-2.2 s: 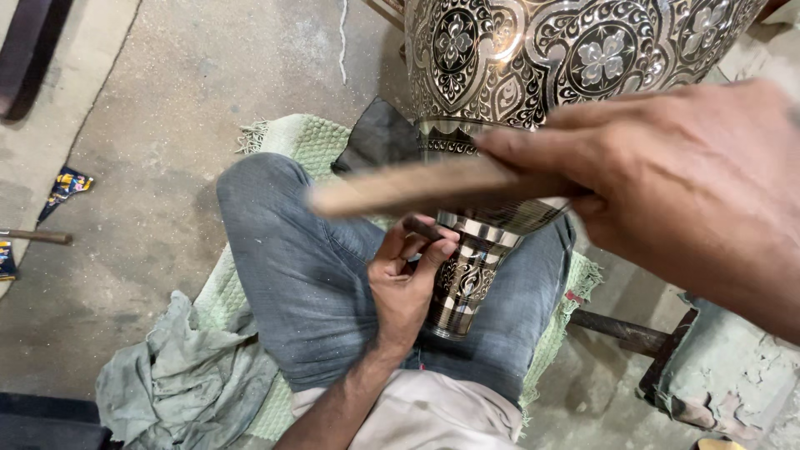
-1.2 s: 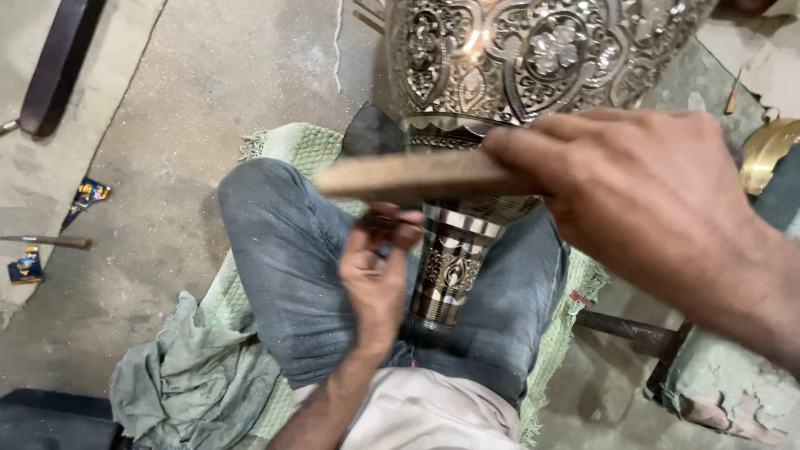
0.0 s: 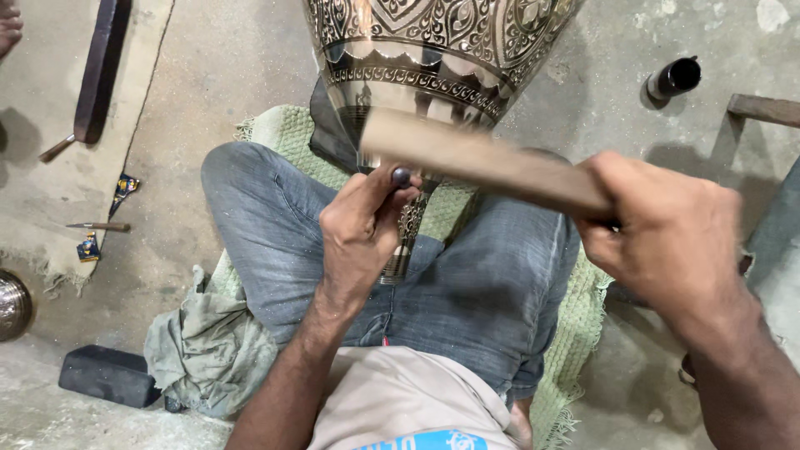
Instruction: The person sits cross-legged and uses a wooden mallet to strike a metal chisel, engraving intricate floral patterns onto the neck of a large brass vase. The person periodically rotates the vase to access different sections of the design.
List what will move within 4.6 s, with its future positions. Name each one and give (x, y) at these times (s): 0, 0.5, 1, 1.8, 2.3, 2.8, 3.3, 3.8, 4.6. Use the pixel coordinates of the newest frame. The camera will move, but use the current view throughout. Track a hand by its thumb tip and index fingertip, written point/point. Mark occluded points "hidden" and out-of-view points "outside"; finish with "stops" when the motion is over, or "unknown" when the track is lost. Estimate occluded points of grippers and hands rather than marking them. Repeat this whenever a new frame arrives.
wooden mallet stick: (500, 167) (489, 165) (483, 178) (476, 198) (464, 239) (586, 232) (577, 304) (533, 325) (540, 312)
metal engraving chisel: (401, 181) (395, 183) hidden hidden (408, 207) (376, 139) (448, 239) (449, 252) (446, 242)
left hand: (405, 190)/(408, 163) (411, 192)/(401, 179) (399, 197)/(405, 187) (394, 218)/(397, 218) (418, 222)/(419, 202) (385, 168)/(384, 124) (436, 262)/(480, 229) (434, 265)/(480, 246) (431, 260)/(469, 234)
right hand: (585, 200)/(591, 187) (568, 197)/(573, 178) (561, 180)/(556, 171) (557, 199)/(557, 196) (551, 198)/(546, 195) (517, 288)/(528, 278) (516, 358)/(517, 336) (480, 371)/(488, 353) (493, 361)/(505, 350)

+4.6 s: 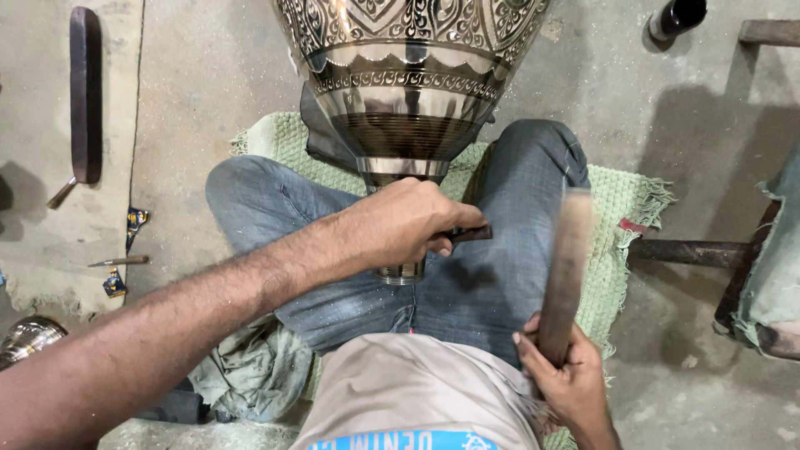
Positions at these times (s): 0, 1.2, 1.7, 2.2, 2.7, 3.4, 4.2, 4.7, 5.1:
wooden mallet stick: (564, 285) (541, 276) (568, 285) (557, 312) (684, 315) (591, 294) (618, 288) (578, 239) (571, 259)
metal engraving chisel: (460, 234) (450, 236) (451, 252) (447, 256) (434, 237) (437, 242) (430, 241) (415, 231) (413, 232)
left hand: (447, 253)/(482, 222) (440, 254)/(468, 224) (434, 260)/(473, 248) (428, 264)/(467, 254) (427, 255)/(460, 223) (426, 255)/(457, 230) (420, 257)/(446, 228) (399, 241)/(423, 217) (388, 238)/(417, 216)
right hand: (522, 339)/(533, 326) (536, 338)/(543, 320) (518, 327)/(536, 307) (522, 337)/(540, 329) (573, 337)/(597, 330) (564, 341)/(584, 327) (559, 321)/(582, 315) (566, 319)/(612, 256) (567, 306)/(597, 240)

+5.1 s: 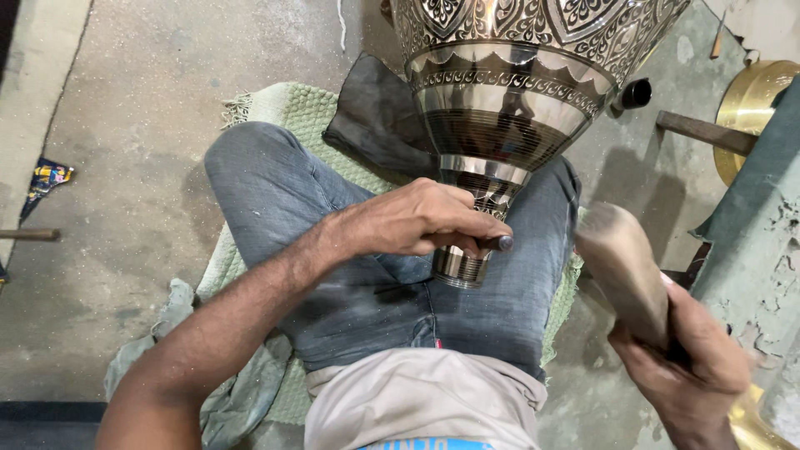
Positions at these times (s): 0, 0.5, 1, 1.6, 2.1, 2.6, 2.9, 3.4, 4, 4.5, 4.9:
wooden mallet stick: (631, 280) (626, 258) (607, 278) (563, 262) (588, 240) (538, 229) (591, 191) (510, 159) (501, 180) (508, 185) (508, 187)
metal engraving chisel: (491, 243) (487, 235) (489, 240) (479, 234) (472, 230) (447, 223) (432, 218) (429, 225) (429, 239) stops
left hand: (451, 246)/(507, 229) (471, 249)/(507, 220) (469, 250)/(501, 222) (462, 249)/(487, 227) (459, 248)/(472, 232) (447, 239)/(459, 216) (449, 230)/(432, 199) (446, 234)/(426, 214) (446, 238)/(436, 223) stops
right hand: (620, 319)/(663, 267) (646, 326)/(683, 267) (631, 315)/(647, 264) (639, 322)/(627, 250) (637, 298)/(644, 221) (646, 286)/(605, 208) (649, 244)/(641, 187) (602, 151)/(612, 129) (573, 137)/(595, 137) (579, 150)/(610, 151) (581, 172)/(592, 155)

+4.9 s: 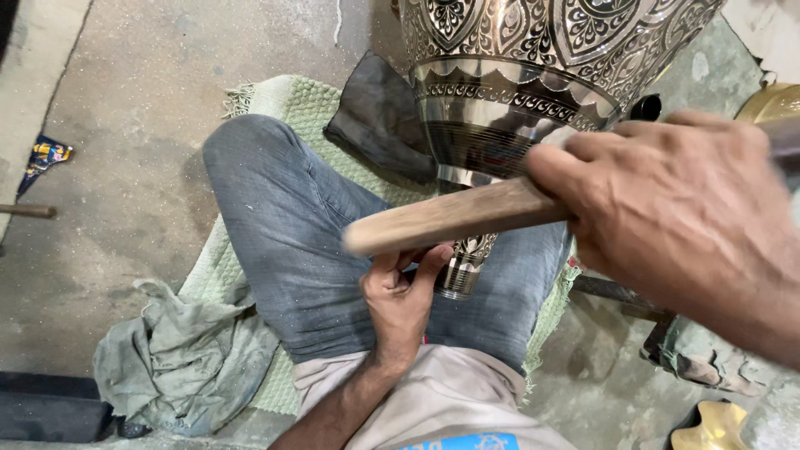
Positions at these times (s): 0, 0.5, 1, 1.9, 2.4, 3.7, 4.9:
wooden mallet stick: (500, 207) (495, 206) (479, 213) (549, 216) (542, 237) (547, 252) (570, 301)
metal engraving chisel: (416, 254) (424, 254) (425, 261) (453, 251) hidden hidden hidden
left hand: (440, 251)/(429, 238) (442, 253)/(435, 240) (445, 259)/(440, 247) (461, 260)/(460, 237) (450, 259)/(450, 246) (456, 272)/(458, 261) (444, 267)/(444, 262)
right hand: (574, 200)/(586, 184) (574, 202)/(572, 182) (577, 227)/(578, 179) (630, 239)/(635, 207) (623, 243)/(629, 217) (614, 242)/(614, 235) (611, 289)/(628, 280)

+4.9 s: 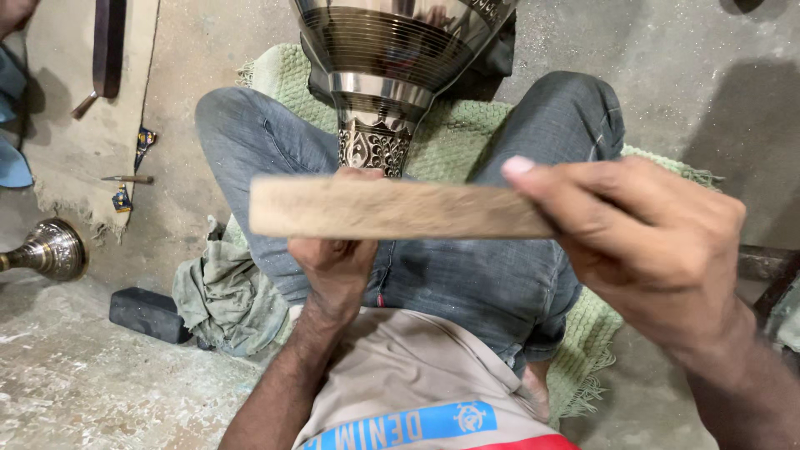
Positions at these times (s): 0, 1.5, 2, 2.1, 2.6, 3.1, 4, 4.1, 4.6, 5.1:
wooden mallet stick: (431, 210) (619, 263) hidden hidden hidden hidden hidden hidden hidden hidden
metal engraving chisel: hidden (187, 79) outside outside outside outside outside outside outside outside
large engraved brass vase: (400, 15) (400, 15) outside outside outside outside outside outside outside outside
left hand: (373, 199)/(356, 189) (211, 74)/(187, 56) outside outside outside outside outside outside outside outside
right hand: (530, 200)/(505, 170) (586, 288)/(620, 261) (661, 161)/(685, 119) outside outside outside outside outside outside (627, 16)/(627, 1)

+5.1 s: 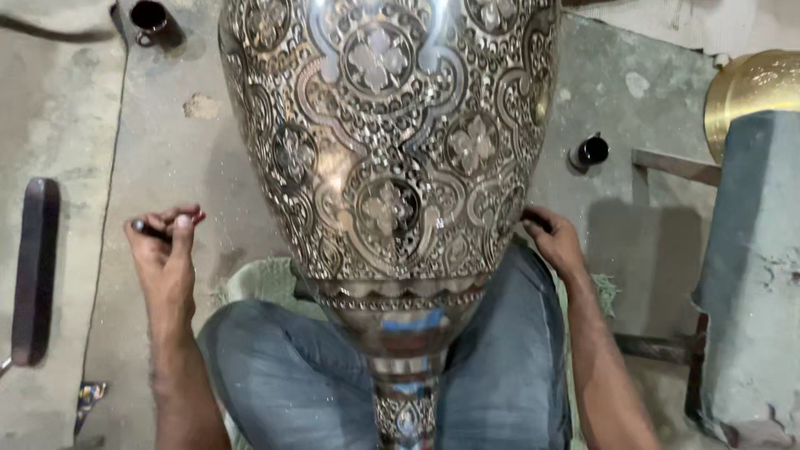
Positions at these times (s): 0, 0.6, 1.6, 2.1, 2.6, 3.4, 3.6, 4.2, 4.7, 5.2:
wooden mallet stick: hidden hidden (616, 369) (585, 381) (544, 355) (599, 349) (589, 358) (538, 382) (539, 426) outside
metal engraving chisel: (160, 233) (216, 385) (423, 345) (470, 362) (467, 362) (465, 375) (467, 374) (468, 393) (467, 415) (460, 431)
left hand: (185, 196)/(158, 202) (224, 383)/(216, 361) (426, 375)/(427, 320) (454, 375)/(486, 343) (455, 375)/(484, 345) (452, 397)/(487, 362) (449, 393)/(483, 363) (443, 408)/(491, 390) (437, 414)/(495, 418) (433, 423)/(482, 437)
right hand: (523, 214)/(515, 198) (565, 393)/(571, 359) (588, 433)/(582, 400) outside/(563, 433) (556, 425)/(565, 402) (537, 424)/(551, 420) (535, 430)/(548, 418) (528, 441)/(544, 439) outside (507, 448)/outside

